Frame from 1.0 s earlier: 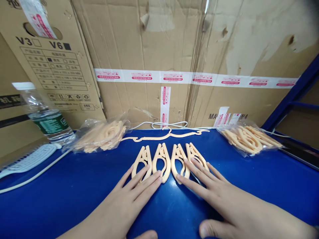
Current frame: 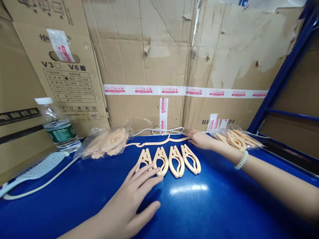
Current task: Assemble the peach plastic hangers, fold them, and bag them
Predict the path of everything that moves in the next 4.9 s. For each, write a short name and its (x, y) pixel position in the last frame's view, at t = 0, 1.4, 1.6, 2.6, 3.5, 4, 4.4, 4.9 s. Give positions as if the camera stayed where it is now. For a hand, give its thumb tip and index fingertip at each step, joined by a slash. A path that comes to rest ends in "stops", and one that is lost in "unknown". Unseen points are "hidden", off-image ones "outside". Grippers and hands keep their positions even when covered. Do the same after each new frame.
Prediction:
peach plastic folding hanger: (164, 141) (171, 145) (170, 146) (168, 147) (175, 186) (170, 186) (170, 181) (173, 176)
left hand: (156, 200)/(165, 178) (146, 169)/(145, 153) (143, 164)/(142, 153) (145, 162)/(147, 170) (159, 177)/(155, 181) (160, 176)/(158, 174) (159, 178)/(153, 178) (163, 189)/(166, 168)
right hand: (190, 139)/(183, 136) (201, 157)/(192, 154) (200, 159)/(190, 155) (201, 152)/(197, 146) (192, 164)/(194, 162) (191, 197)/(176, 181) (191, 201)/(174, 172) (193, 200)/(176, 168)

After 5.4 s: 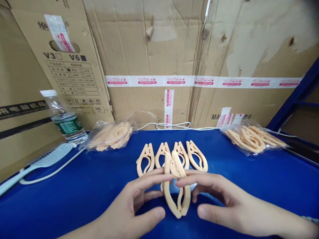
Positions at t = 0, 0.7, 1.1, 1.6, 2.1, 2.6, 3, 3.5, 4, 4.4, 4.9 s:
peach plastic folding hanger: (176, 186) (213, 154) (214, 155) (216, 154) (212, 152) (198, 138) stops
peach plastic folding hanger: (197, 157) (197, 157) (197, 157) (197, 155) (194, 151) (183, 137) stops
peach plastic folding hanger: (180, 154) (180, 154) (180, 154) (184, 157) (181, 154) (172, 141) stops
peach plastic folding hanger: (162, 155) (162, 155) (162, 155) (165, 156) (163, 152) (159, 136) stops
peach plastic folding hanger: (146, 159) (146, 159) (146, 159) (147, 156) (146, 154) (146, 137) stops
clear plastic bag: (116, 131) (116, 131) (116, 131) (116, 131) (116, 131) (116, 131) (116, 131) (116, 131) (113, 133) (158, 149) (181, 179)
left hand: (165, 209)/(173, 178) (157, 190)/(162, 172) (161, 199)/(170, 181) (162, 205)/(170, 170) (167, 195)/(167, 163) (162, 158)/(161, 142) (162, 158)/(161, 142) (143, 154)/(151, 146) (132, 143)/(132, 132) (150, 177)/(172, 176) (148, 215)/outside
right hand: (199, 215)/(180, 186) (211, 155)/(207, 154) (214, 168)/(208, 154) (191, 204)/(181, 165) (186, 194)/(178, 159) (176, 162)/(172, 143) (171, 155)/(172, 139) (183, 168)/(177, 150) (183, 172)/(176, 156) (195, 149)/(187, 140) (185, 191)/(173, 163)

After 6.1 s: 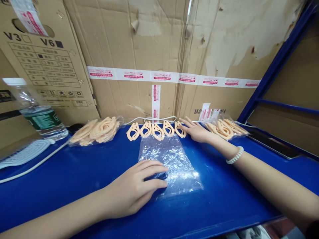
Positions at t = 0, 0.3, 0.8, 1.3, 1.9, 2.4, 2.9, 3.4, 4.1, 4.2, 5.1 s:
peach plastic folding hanger: (180, 129) (182, 130) (205, 146) hidden (173, 154) stops
peach plastic folding hanger: (168, 129) (168, 129) (168, 129) (168, 129) (168, 129) (168, 129) (168, 129) (187, 136) (172, 183) (162, 170) (148, 152)
clear plastic bag: (168, 165) (168, 165) (167, 163) (170, 163) (163, 166) (169, 169) (169, 170) (169, 172) (164, 169) (165, 168) (168, 171)
left hand: (154, 186)/(168, 187) (151, 186)/(168, 186) (152, 188)/(167, 181) (152, 188)/(171, 171) (152, 189)/(173, 170) (152, 191)/(173, 173) (156, 193)/(169, 178) (149, 187)/(166, 179) (153, 184)/(168, 172) stops
right hand: (194, 132)/(176, 127) (185, 127)/(175, 125) (224, 144)/(219, 145) outside/(198, 226) (174, 169)/(174, 173) (176, 160)/(172, 157) (172, 129)/(162, 124) (197, 137)/(189, 138) (182, 215)/(182, 219) (166, 199)/(165, 197) (165, 130)/(153, 126)

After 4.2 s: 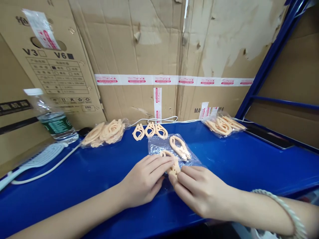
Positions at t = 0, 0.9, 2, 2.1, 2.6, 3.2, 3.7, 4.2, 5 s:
peach plastic folding hanger: (170, 163) (157, 147) stops
peach plastic folding hanger: (161, 131) (161, 132) (202, 127) (203, 131) (184, 150) (178, 145) (169, 148) (171, 145) (177, 147)
clear plastic bag: (172, 161) (175, 163) (178, 163) (178, 163) (173, 162) (173, 161) (177, 162) (179, 165) (177, 163)
right hand: (176, 185)/(174, 185) (168, 129)/(157, 126) (208, 126)/(205, 125) (220, 131)/(218, 130) (188, 166)/(188, 171) (183, 162)/(187, 154) (172, 157)/(167, 158) (170, 156)/(173, 159) (154, 127)/(149, 127)

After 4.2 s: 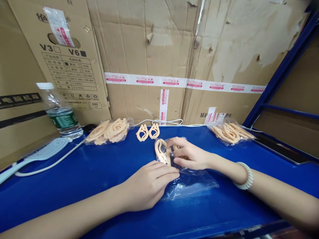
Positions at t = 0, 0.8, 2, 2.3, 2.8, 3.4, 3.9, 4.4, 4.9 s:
peach plastic folding hanger: (178, 150) (185, 153) (185, 153) (185, 153) (185, 153) (185, 153) (185, 153) (185, 153) hidden
peach plastic folding hanger: (154, 131) (155, 133) (197, 189) (172, 163) (162, 151) stops
peach plastic folding hanger: (142, 133) (142, 133) (142, 133) (142, 133) (142, 133) (144, 134) (176, 127) (213, 195) (183, 153)
clear plastic bag: (184, 171) (183, 170) (183, 167) (178, 166) (179, 170) (181, 174) stops
left hand: (166, 183)/(181, 177) (166, 184)/(182, 175) (165, 179)/(182, 169) (163, 179)/(182, 168) (164, 180)/(181, 171) (165, 185)/(181, 177) (165, 182)/(181, 176) (164, 177)/(182, 166) (165, 178)/(183, 167)
right hand: (174, 161)/(177, 164) (159, 128)/(153, 128) (215, 218)/(204, 229) (178, 186)/(177, 190) (184, 158)/(177, 164) (148, 132)/(140, 132) (188, 128)/(182, 122) (248, 237)/(216, 227) (202, 182)/(189, 173)

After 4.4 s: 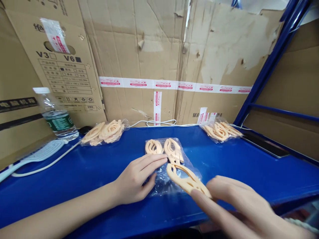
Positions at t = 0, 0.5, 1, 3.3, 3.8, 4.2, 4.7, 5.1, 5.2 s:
peach plastic folding hanger: (154, 147) (154, 147) (154, 147) (141, 180) (98, 136) (89, 126) hidden hidden hidden
peach plastic folding hanger: (187, 181) (171, 150) (171, 151) (163, 179) (121, 128) (109, 122) hidden hidden hidden
clear plastic bag: (169, 166) (169, 167) (171, 168) (160, 181) (106, 129) (96, 124) (105, 127) (97, 127) (97, 127)
left hand: (154, 172)/(169, 161) (154, 172)/(169, 162) (141, 181)/(157, 179) (119, 201)/(130, 205) (75, 110)/(80, 112) (83, 105)/(78, 103) (96, 116)/(92, 113) (119, 120)/(124, 117) (139, 124)/(144, 120)
right hand: (213, 212)/(189, 207) (187, 175)/(176, 168) (196, 172)/(193, 175) unknown

